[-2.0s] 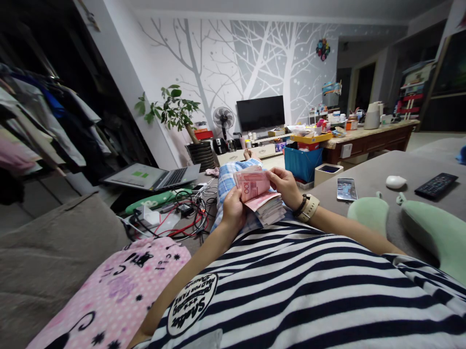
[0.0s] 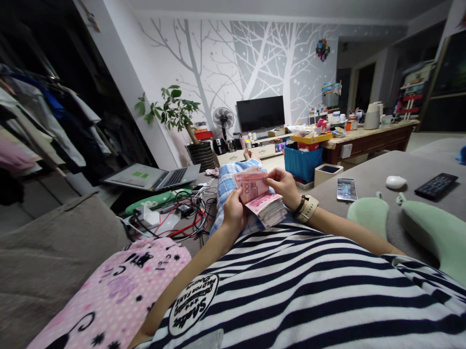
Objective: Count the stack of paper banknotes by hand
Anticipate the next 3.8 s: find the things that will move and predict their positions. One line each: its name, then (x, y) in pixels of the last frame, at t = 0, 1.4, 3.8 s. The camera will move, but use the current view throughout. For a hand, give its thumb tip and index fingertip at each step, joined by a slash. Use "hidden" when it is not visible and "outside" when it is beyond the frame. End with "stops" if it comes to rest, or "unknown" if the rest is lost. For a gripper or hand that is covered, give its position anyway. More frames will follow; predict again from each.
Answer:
right hand: (256, 179)/(268, 180) (258, 172)/(266, 183) (262, 169)/(268, 183)

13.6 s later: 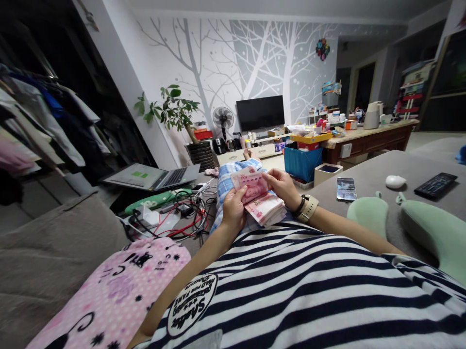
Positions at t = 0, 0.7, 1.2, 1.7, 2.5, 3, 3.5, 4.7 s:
right hand: (256, 172)/(268, 183) (365, 183)/(354, 180) (346, 190)/(336, 186) (341, 190)/(338, 189) (353, 185)/(349, 186) (347, 192)/(341, 188) (355, 188)/(351, 187) unknown

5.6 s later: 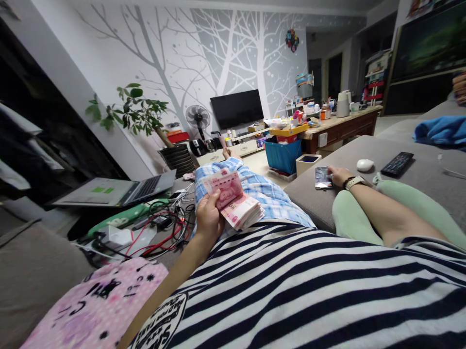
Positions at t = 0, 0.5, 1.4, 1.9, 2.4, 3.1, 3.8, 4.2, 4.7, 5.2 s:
stack of pink banknotes: (234, 199) (234, 198) (234, 199) (234, 199) (234, 199) (234, 197) (234, 197) (233, 197) (228, 200) (221, 198)
left hand: (221, 187)/(218, 189) (220, 187)/(216, 190) (220, 187)/(214, 191) (222, 186)/(220, 188) (220, 184)/(221, 184) (220, 187)/(216, 189) (219, 185)/(216, 188) (219, 186)/(216, 187) (217, 190)/(213, 189) (205, 190)/(204, 189)
right hand: (332, 177)/(326, 176) (329, 177)/(325, 176) (332, 176)/(326, 176) (332, 177)/(326, 176) (330, 180)/(324, 178) (328, 176)/(323, 174) (327, 170)/(321, 168) (228, 154)/(238, 158) (217, 176)/(239, 183) (211, 183)/(233, 187)

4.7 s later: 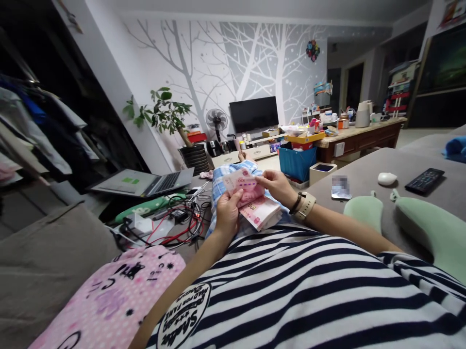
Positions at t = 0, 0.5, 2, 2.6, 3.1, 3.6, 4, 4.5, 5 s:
left hand: (244, 189)/(238, 188) (233, 188)/(231, 187) (230, 188)/(230, 187) (237, 189)/(236, 188) (234, 192)/(233, 190) (238, 190)/(233, 190) (236, 189)/(235, 190) stops

